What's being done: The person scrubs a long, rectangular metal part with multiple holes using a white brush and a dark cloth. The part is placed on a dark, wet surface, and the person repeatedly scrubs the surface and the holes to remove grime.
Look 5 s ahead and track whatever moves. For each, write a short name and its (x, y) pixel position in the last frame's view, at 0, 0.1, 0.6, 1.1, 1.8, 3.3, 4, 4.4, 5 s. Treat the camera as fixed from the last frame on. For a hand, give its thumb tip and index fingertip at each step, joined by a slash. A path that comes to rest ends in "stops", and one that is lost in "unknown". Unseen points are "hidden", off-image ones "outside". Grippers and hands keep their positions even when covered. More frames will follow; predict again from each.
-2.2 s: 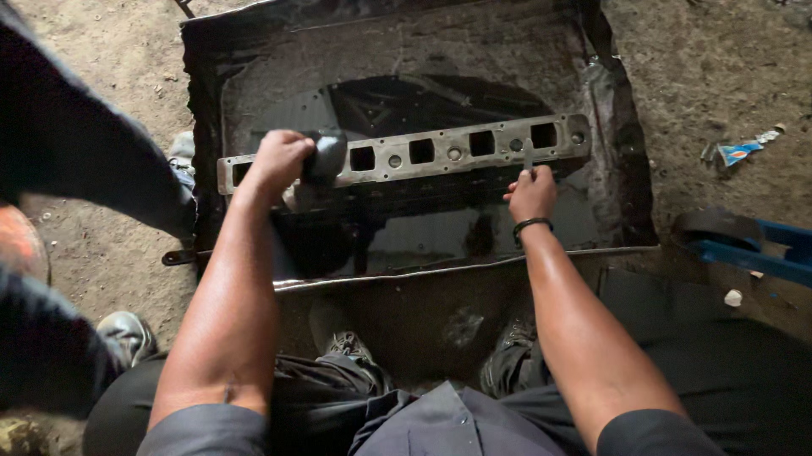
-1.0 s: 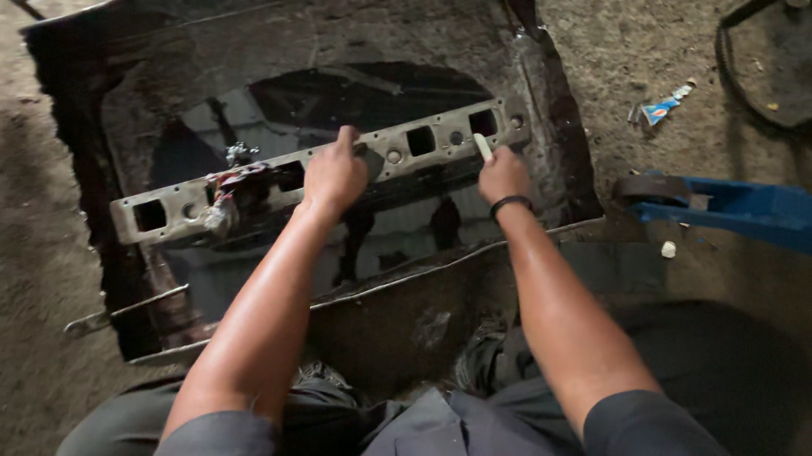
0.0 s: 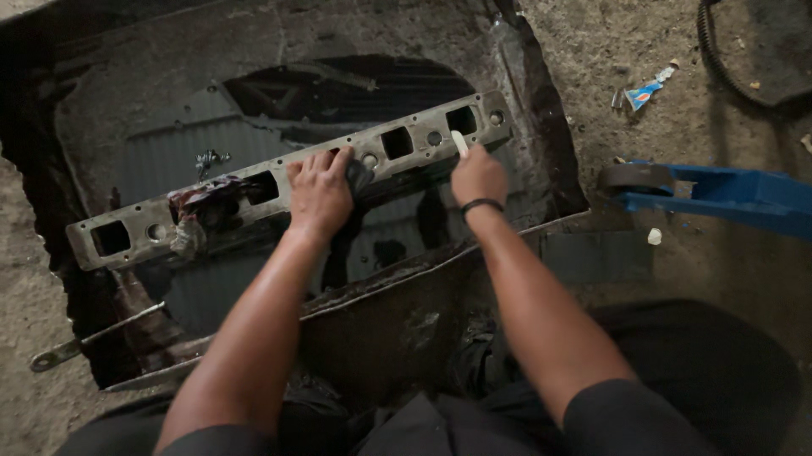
white brush: (462, 146) (462, 146) (464, 148) (453, 152) (462, 148) (442, 155) (439, 160) (429, 160) (429, 137)
right hand: (464, 155)/(468, 158) (465, 155)/(469, 159) (467, 152)/(471, 163) (459, 158)/(464, 166) (465, 154)/(471, 164) (445, 161)/(451, 169) (443, 163)/(448, 173) (438, 161)/(444, 167) (436, 143)/(448, 143)

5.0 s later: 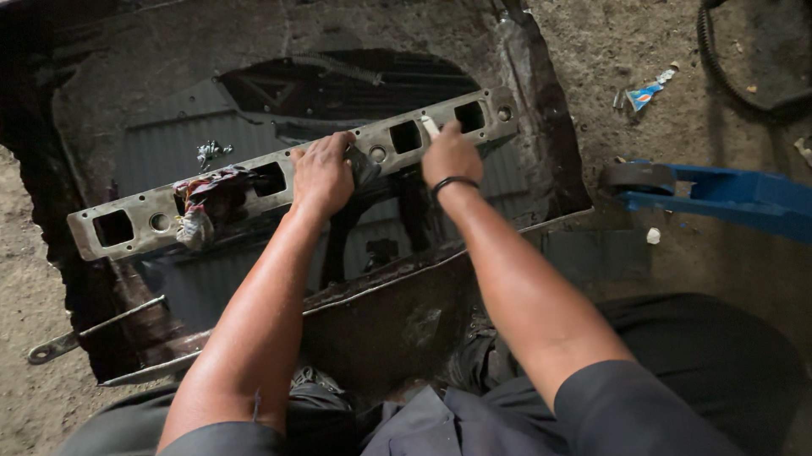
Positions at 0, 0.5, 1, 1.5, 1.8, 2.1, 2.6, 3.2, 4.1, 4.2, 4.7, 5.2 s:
white brush: (431, 129) (420, 136) (441, 125) (432, 128) (433, 130) (425, 133) (428, 129) (429, 129) (472, 125) (492, 120) (506, 101) (503, 98)
right hand: (438, 135)/(449, 136) (428, 139)/(440, 139) (444, 130)/(457, 132) (441, 135)/(451, 135) (440, 136)/(453, 139) (430, 139)/(445, 142) (434, 136)/(446, 138) (434, 135)/(446, 136) (477, 129)/(490, 129) (499, 127)/(513, 123) (510, 100)/(517, 99) (507, 103)/(515, 94)

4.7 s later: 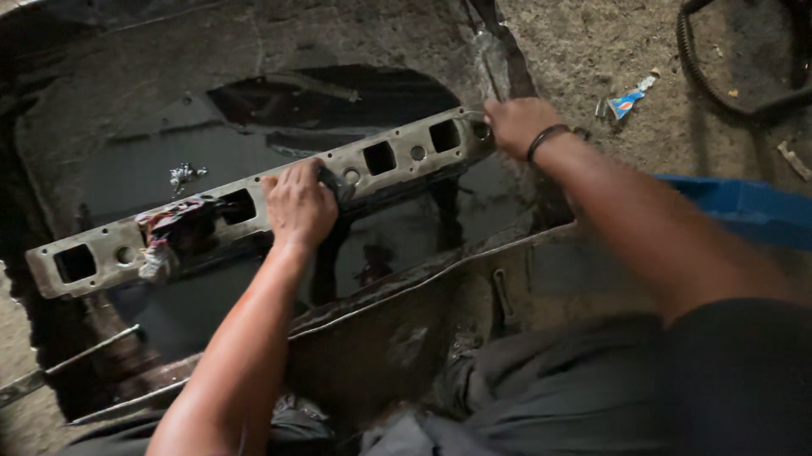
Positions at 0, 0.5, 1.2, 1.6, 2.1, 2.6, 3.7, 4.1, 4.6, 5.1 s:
right hand: (487, 117)/(494, 116) (484, 121)/(492, 111) (476, 100)/(494, 109) (477, 107)/(490, 110) (480, 113)/(496, 126) (481, 113)/(497, 125) (486, 113)/(502, 123) (490, 117)/(504, 125) (485, 115)/(500, 117) (491, 104)/(504, 115)

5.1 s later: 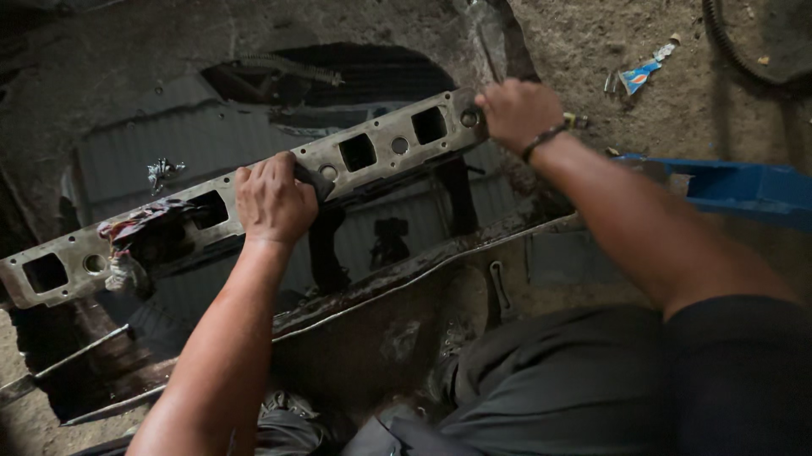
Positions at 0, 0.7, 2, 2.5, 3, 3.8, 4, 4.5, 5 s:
white brush: (477, 101) (471, 123) (458, 96) (462, 106) (461, 97) (461, 97) (458, 105) (448, 111) (457, 109)
right hand: (480, 96)/(497, 107) (472, 120)/(492, 124) (463, 93)/(481, 103) (465, 103)/(484, 108) (466, 95)/(483, 107) (465, 94)/(481, 109) (462, 102)/(480, 111) (456, 112)/(475, 113) (459, 106)/(479, 111)

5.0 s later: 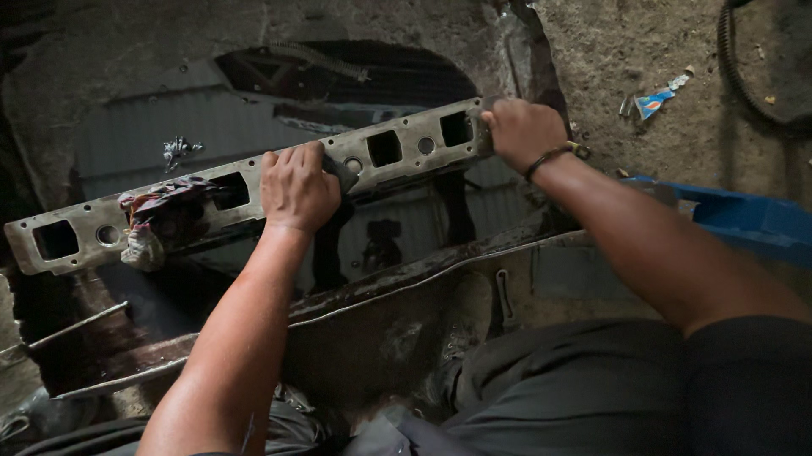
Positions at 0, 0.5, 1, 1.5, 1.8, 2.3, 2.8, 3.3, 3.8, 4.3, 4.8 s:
white brush: (482, 115) (490, 108) (487, 103) (492, 107) (493, 108) (495, 128) (493, 126) (496, 123) (496, 123) (499, 127) (500, 130)
right hand: (486, 113)/(503, 120) (492, 102)/(510, 110) (491, 101)/(512, 115) (495, 104)/(518, 113) (496, 105)/(516, 112) (501, 125)/(518, 131) (499, 121)/(518, 133) (501, 123)/(521, 127) (502, 124)/(522, 129) (504, 124)/(523, 132) (507, 127)/(526, 137)

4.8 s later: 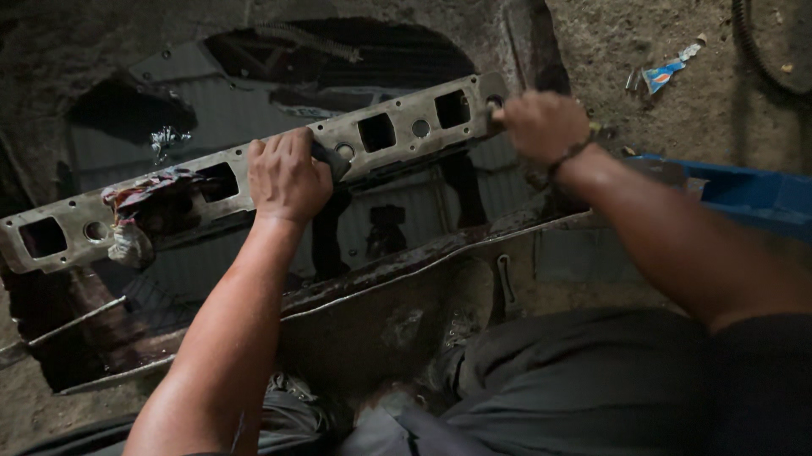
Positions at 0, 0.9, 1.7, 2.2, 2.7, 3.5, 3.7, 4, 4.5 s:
white brush: (494, 114) (491, 103) (476, 80) (478, 78) (481, 78) (469, 97) (469, 95) (470, 93) (476, 86)
right hand: (500, 112)/(520, 121) (496, 105)/(517, 111) (482, 78)/(497, 82) (479, 79)/(495, 94) (481, 82)/(495, 96) (469, 93)/(486, 101) (468, 90)/(484, 102) (471, 89)/(486, 104) (475, 85)/(491, 96)

